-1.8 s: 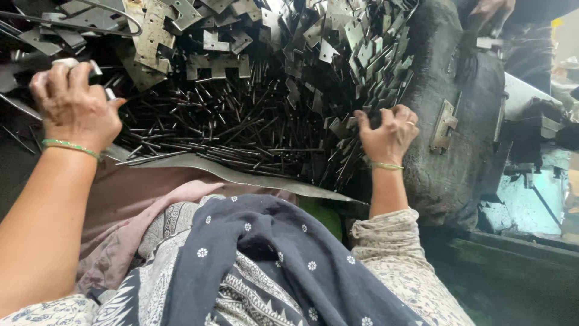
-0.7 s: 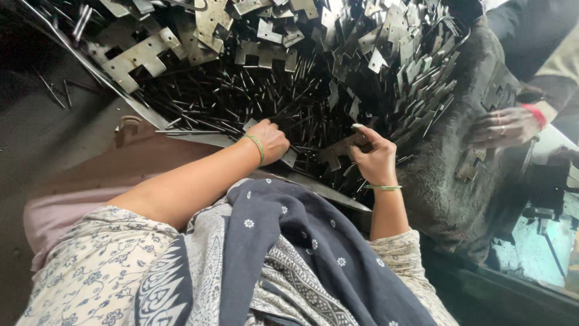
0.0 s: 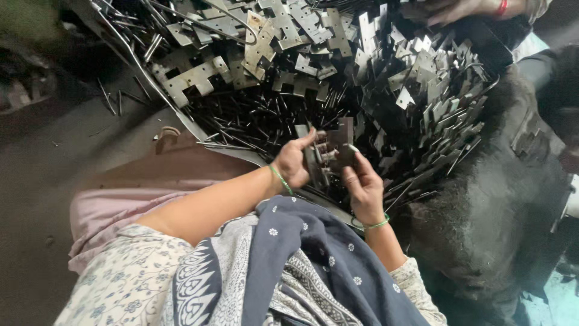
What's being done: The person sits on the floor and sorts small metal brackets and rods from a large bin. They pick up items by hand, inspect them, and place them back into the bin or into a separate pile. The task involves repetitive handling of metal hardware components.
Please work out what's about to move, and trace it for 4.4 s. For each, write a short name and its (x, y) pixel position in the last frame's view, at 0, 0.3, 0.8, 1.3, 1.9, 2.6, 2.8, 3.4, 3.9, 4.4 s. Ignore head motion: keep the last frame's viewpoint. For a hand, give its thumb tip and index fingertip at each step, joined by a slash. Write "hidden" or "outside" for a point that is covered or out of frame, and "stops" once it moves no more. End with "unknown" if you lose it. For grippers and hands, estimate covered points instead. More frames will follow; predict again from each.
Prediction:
notched metal hinge plate: (312, 158) (400, 143) (500, 184) (508, 184) (508, 184) (508, 184) hidden hidden hidden hidden
notched metal hinge plate: (339, 143) (377, 151) (478, 188) (485, 193) (485, 193) hidden hidden hidden hidden hidden
notched metal hinge plate: (193, 79) (193, 79) (210, 79) (302, 105) (301, 126) (319, 148) (365, 145) (490, 178) stops
notched metal hinge plate: hidden hidden hidden (417, 146) (357, 176) (329, 159) (372, 147) (490, 178) stops
brass-tinted hinge plate: (259, 43) (259, 43) (259, 43) (259, 43) (259, 43) (259, 43) (259, 43) (261, 41) (312, 114) (299, 146)
left hand: (313, 130)/(327, 136) (320, 156)/(324, 137) (186, 96)/(171, 81) (253, 90)/(254, 88) (314, 137)/(317, 131) (320, 119)/(331, 128) (347, 148)/(342, 137) (252, 80)/(249, 77) (289, 94)/(295, 103) (306, 151)/(310, 147)
right hand: (341, 175)/(352, 150) (390, 168)/(393, 148) (454, 173)/(474, 168) (404, 149)/(416, 140) (359, 194)/(363, 175) (328, 172)/(339, 147) (377, 168)/(382, 147) (433, 163)/(453, 156) (375, 163)/(375, 155) (421, 154)/(416, 150)

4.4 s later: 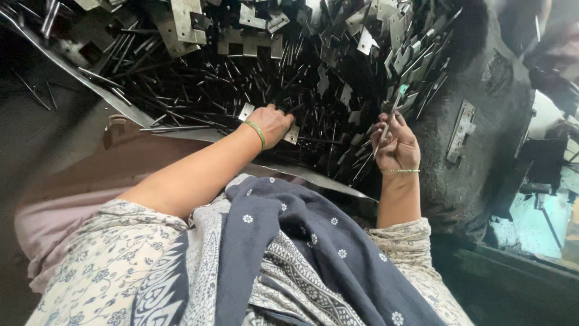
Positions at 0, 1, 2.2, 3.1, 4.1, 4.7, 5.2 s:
brass-tinted hinge plate: (269, 124) (443, 90) (460, 139) hidden hidden hidden hidden
notched metal hinge plate: (387, 129) (444, 90) (460, 139) hidden hidden hidden hidden
notched metal hinge plate: hidden (183, 17) (198, 68) (242, 116) (482, 114) (460, 144) (460, 144)
notched metal hinge plate: hidden hidden (310, 155) (300, 106) (482, 114) (460, 144) (460, 144)
notched metal hinge plate: hidden hidden (169, 34) (169, 34) (190, 49) (237, 81) (220, 113)
left hand: (280, 128)/(283, 123) (207, 55)/(210, 35) (217, 68)/(216, 64) (244, 89)/(259, 85) (191, 70)/(183, 52) (236, 67)/(236, 66) (230, 122)/(228, 121)
right hand: (398, 116)/(393, 112) (432, 123)/(448, 100) (323, 158)/(316, 148) (309, 126)/(311, 96) (460, 134)/(481, 114) (354, 126)/(349, 119) (382, 130)/(384, 114)

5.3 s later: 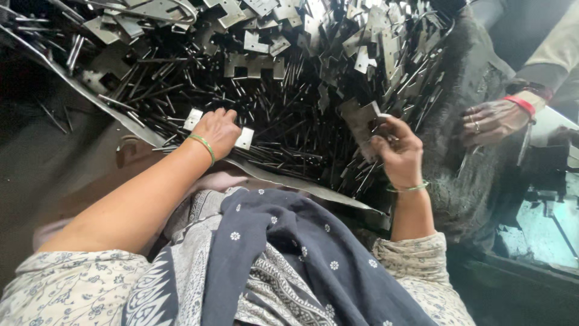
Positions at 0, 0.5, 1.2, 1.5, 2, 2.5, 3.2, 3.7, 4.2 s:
notched metal hinge plate: (218, 129) (226, 134) (295, 146) (284, 123) (378, 113) (475, 148) hidden hidden hidden
notched metal hinge plate: (362, 127) (330, 136) (370, 119) (358, 127) (380, 113) (474, 149) hidden hidden hidden
notched metal hinge plate: (254, 66) (254, 66) (254, 66) (254, 66) (254, 66) (251, 54) (130, 41) (252, 87) (239, 128)
left hand: (231, 135)/(232, 136) (235, 142)/(232, 134) (304, 150)/(313, 149) (300, 108)/(305, 106) (299, 99)/(289, 73) (284, 76)/(284, 70) (135, 7)/outside (268, 83)/(267, 78) (251, 90)/(262, 81)
right hand: (371, 143)/(374, 123) (324, 170)/(333, 148) (380, 137)/(379, 117) (360, 141)/(367, 117) (394, 127)/(392, 107) (435, 124)/(445, 111) (311, 81)/(318, 79) (357, 106)/(349, 96) unknown

